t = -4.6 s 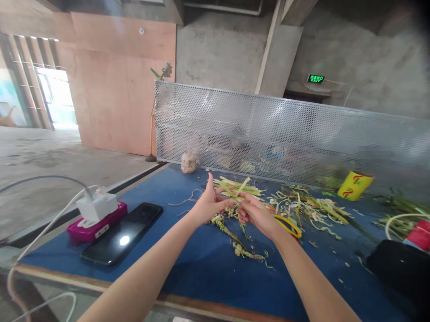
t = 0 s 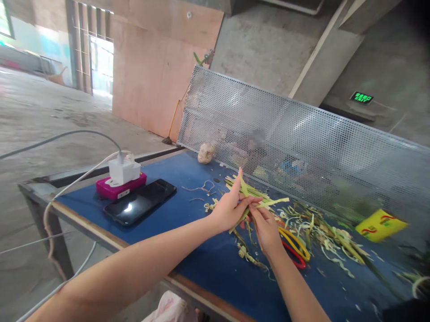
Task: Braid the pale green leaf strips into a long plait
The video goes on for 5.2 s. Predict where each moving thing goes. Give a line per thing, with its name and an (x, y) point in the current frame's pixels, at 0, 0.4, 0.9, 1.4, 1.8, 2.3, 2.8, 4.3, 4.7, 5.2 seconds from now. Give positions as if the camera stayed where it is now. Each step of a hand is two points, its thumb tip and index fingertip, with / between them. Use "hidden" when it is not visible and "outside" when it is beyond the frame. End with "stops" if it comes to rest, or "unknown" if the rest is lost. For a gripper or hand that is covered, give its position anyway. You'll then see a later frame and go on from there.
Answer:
pale green leaf strip plait: (249, 206) (245, 204) (248, 207) (253, 207) (255, 207) (256, 207) (258, 203) (256, 205) (252, 200) (247, 202)
left hand: (254, 199)/(240, 170) (248, 196)/(233, 173) (257, 207)/(256, 195) (249, 206)/(247, 181) (254, 208)/(254, 184) (249, 207)/(252, 177) (246, 208)/(258, 187) (256, 202)/(226, 173) (252, 200)/(224, 178) (247, 201)/(226, 175)
right hand: (250, 204)/(244, 211) (245, 205)/(241, 212) (252, 207)/(251, 200) (257, 204)/(256, 201) (257, 206)/(257, 202) (259, 205)/(259, 200) (262, 204)/(261, 200) (258, 206)/(285, 185) (257, 208)/(250, 198) (255, 208)/(250, 203)

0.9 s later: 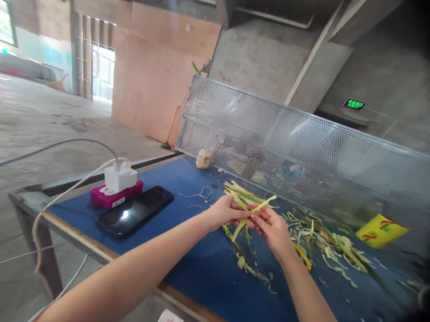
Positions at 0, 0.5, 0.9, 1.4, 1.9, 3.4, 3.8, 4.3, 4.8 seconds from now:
pale green leaf strip plait: (249, 215) (253, 214) (255, 214) (256, 214) (259, 211) (257, 212) (252, 207) (247, 209) (248, 210)
left hand: (257, 214)/(256, 202) (249, 213)/(247, 187) (254, 216)/(253, 191) (249, 215)/(252, 183) (246, 215)/(258, 194) (257, 210)/(226, 179) (252, 207)/(224, 184) (247, 208)/(226, 181) (247, 209)/(233, 174)
right hand: (252, 214)/(251, 207) (257, 212)/(256, 208) (258, 213)/(257, 209) (260, 212)/(259, 207) (262, 211)/(262, 207) (259, 213)/(285, 191) (257, 216)/(250, 205) (255, 216)/(250, 210) (251, 212)/(251, 211)

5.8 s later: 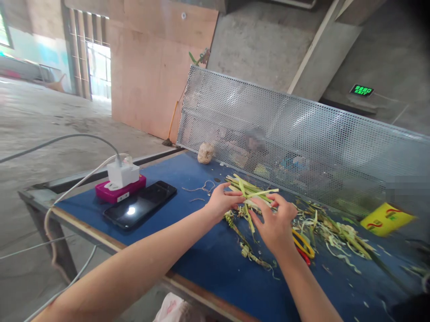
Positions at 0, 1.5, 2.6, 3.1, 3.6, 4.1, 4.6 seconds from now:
pale green leaf strip plait: (246, 202) (251, 205) (254, 204) (257, 206) (251, 212) (251, 213) (247, 214)
left hand: (250, 198)/(232, 184) (254, 210)/(245, 186) (255, 204)/(245, 183) (254, 213)/(246, 179) (253, 208)/(242, 185) (252, 208)/(246, 187) (250, 209)/(245, 189)
right hand: (253, 207)/(255, 201) (256, 209)/(253, 203) (258, 206)/(257, 203) (259, 201)/(264, 194) (255, 210)/(256, 213) (255, 211)/(257, 215) (250, 214)/(252, 218)

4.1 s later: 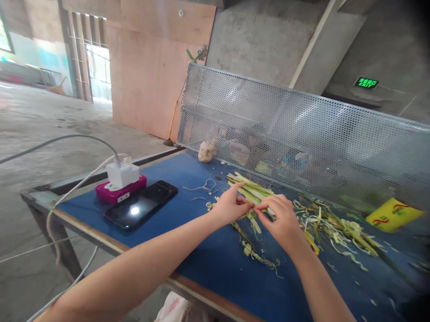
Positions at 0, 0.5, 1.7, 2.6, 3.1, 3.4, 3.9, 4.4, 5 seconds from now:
pale green leaf strip plait: (253, 211) (249, 213) (246, 200) (245, 204) (253, 204) (253, 201) (254, 202) (256, 201) (260, 199)
left hand: (254, 206)/(247, 185) (252, 207)/(247, 187) (250, 197)/(242, 190) (254, 204)/(241, 181) (255, 200)/(233, 175) (255, 197)/(229, 170) (257, 202)/(230, 171) (255, 205)/(231, 169) (263, 205)/(236, 170)
right hand: (257, 210)/(259, 213) (252, 212)/(254, 216) (252, 212)/(244, 208) (247, 216)/(247, 212) (252, 204)/(250, 215) (260, 202)/(256, 214) (252, 207)/(247, 197) (263, 197)/(257, 193) (260, 198)/(257, 194)

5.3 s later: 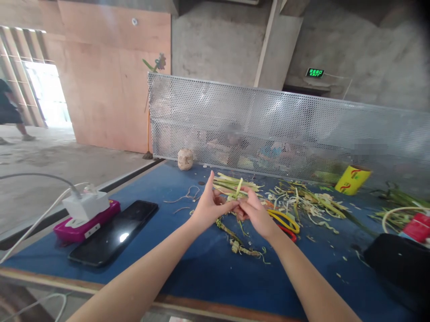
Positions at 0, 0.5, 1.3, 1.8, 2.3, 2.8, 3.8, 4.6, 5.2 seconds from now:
pale green leaf strip plait: (237, 198) (234, 198) (239, 203) (232, 200) (232, 200) (238, 201) (235, 202) (236, 206) (231, 204)
left hand: (236, 203)/(211, 172) (234, 198)/(202, 172) (240, 205)/(213, 175) (231, 191)/(204, 174) (226, 190)/(200, 166) (238, 205)/(222, 180) (236, 200)/(217, 174) (239, 207)/(221, 177) (231, 200)/(217, 173)
right hand: (236, 198)/(237, 191) (242, 198)/(234, 189) (251, 188)/(253, 194) (231, 203)/(224, 195) (234, 197)/(228, 203) (239, 194)/(237, 197) (240, 199)/(240, 182) (235, 207)/(229, 200) (233, 210)/(229, 209)

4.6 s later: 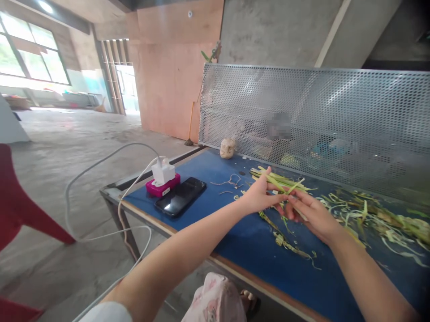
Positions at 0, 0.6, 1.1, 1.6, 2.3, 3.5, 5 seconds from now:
pale green leaf strip plait: (286, 198) (281, 193) (277, 192) (289, 190) (284, 196) (287, 192) (290, 197)
left hand: (291, 199)/(270, 166) (283, 190)/(268, 161) (276, 182)/(256, 159) (286, 196)/(259, 162) (292, 208)/(279, 182) (298, 193)/(274, 165) (297, 201)/(285, 171)
right hand: (286, 197)/(276, 190) (285, 200)/(278, 199) (281, 192)/(279, 196) (291, 191)/(289, 186) (285, 192)/(284, 193) (293, 189)/(293, 193) (299, 204)/(312, 222)

